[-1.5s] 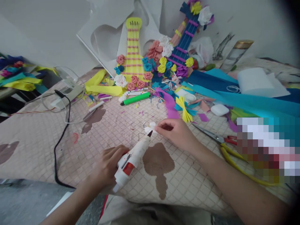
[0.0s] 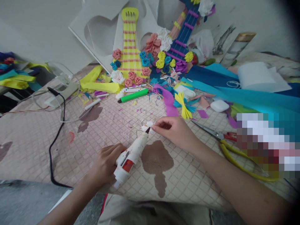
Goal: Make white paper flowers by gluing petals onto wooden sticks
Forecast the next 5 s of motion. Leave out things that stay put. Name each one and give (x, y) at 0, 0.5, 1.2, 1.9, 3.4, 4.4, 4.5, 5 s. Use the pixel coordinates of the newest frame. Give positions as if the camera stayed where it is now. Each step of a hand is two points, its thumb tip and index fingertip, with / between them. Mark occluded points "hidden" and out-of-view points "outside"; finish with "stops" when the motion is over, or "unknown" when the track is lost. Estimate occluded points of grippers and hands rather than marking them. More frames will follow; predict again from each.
white hot glue gun: (131, 156) (131, 156) (130, 154) (130, 153) (84, 111) stops
left hand: (127, 158)/(124, 162) (127, 158)/(125, 160) (126, 157)/(127, 155) (126, 158)/(127, 152) (92, 118)/(89, 126) (38, 132)/(38, 143) (52, 135)/(52, 145) (153, 127)/(151, 123)

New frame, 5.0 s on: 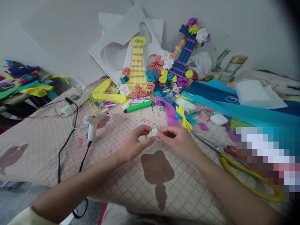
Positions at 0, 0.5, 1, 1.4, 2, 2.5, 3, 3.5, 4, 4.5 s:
left hand: (156, 137)/(154, 133) (155, 137)/(154, 138) (155, 137)/(153, 138) (158, 140)/(156, 138) (157, 142)/(155, 137) (156, 138)/(154, 139) (155, 138)/(154, 140) (157, 140)/(156, 139) (153, 135)/(153, 141) (154, 137)/(153, 139)

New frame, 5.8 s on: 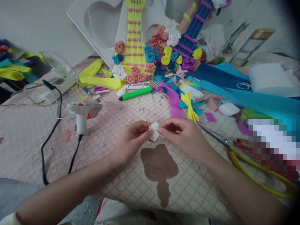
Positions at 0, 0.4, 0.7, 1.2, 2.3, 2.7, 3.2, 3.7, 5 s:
left hand: (157, 132)/(157, 130) (156, 131)/(157, 130) (158, 135)/(156, 129) (158, 136)/(156, 129) (157, 138)/(154, 122) (156, 136)/(155, 123) (153, 133)/(156, 121) (157, 136)/(156, 120) (154, 135)/(153, 118)

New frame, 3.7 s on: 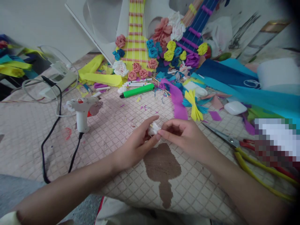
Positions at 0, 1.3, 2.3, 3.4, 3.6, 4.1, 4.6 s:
white paper flower: (155, 128) (154, 128) (154, 131) (146, 125) (146, 123) (149, 125) (151, 127)
thin wooden stick: hidden hidden hidden (162, 126) (163, 126) (165, 127) (171, 128)
left hand: (160, 135)/(159, 118) (157, 134)/(156, 116) (155, 130)/(159, 120) (147, 121)/(150, 119) (151, 126)/(151, 118) (154, 129)/(154, 119) (156, 129)/(156, 132)
right hand: (159, 132)/(161, 135) (159, 133)/(162, 134) (158, 133)/(162, 136) (162, 129)/(165, 130) (162, 129)/(165, 130) (163, 129)/(166, 130) (166, 128)/(167, 130)

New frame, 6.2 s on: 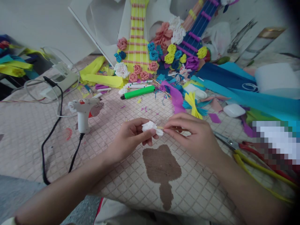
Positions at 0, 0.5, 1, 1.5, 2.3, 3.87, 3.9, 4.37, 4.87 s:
white paper flower: (151, 128) (152, 128) (150, 124) (149, 123) (159, 133) (164, 116) (162, 115) (155, 111) (148, 107)
thin wooden stick: (173, 129) (173, 129) (172, 127) (173, 126) (176, 123) (186, 121) (191, 118) (240, 104) (202, 118)
left hand: (158, 131)/(157, 134) (158, 131)/(156, 126) (155, 127)/(153, 122) (153, 125)/(152, 120) (162, 136)/(161, 124) (162, 115)/(168, 117) (161, 115)/(167, 117) (152, 110)/(158, 112) (147, 106)/(152, 109)
right hand: (166, 128)/(164, 132) (166, 129)/(165, 132) (166, 128)/(164, 129) (168, 127)/(165, 127) (165, 126)/(167, 133) (167, 125)/(164, 126) (168, 123)/(165, 125) (214, 92)/(213, 95) unknown

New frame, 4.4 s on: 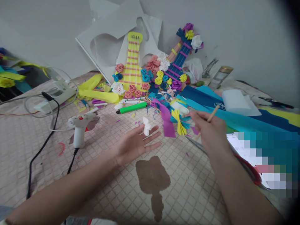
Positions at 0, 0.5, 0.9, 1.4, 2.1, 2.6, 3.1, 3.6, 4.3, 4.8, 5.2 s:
white paper flower: (147, 127) (141, 124) (146, 132) (148, 135) (142, 129) (137, 124) (137, 125) (146, 131) (144, 129) (146, 127) (145, 126)
thin wooden stick: (208, 121) (183, 132) (164, 141) (173, 136) (196, 122) (182, 128) (180, 131) (173, 138) (195, 127) (192, 125) (185, 127)
left hand: (145, 125)/(149, 127) (141, 123)/(144, 126) (144, 128)/(151, 131) (145, 131)/(154, 133) (140, 126)/(145, 127) (135, 122)/(141, 123) (135, 122)/(141, 124) (143, 128)/(152, 128) (141, 127)/(148, 126) (141, 127)/(145, 127) (139, 126)/(144, 125)

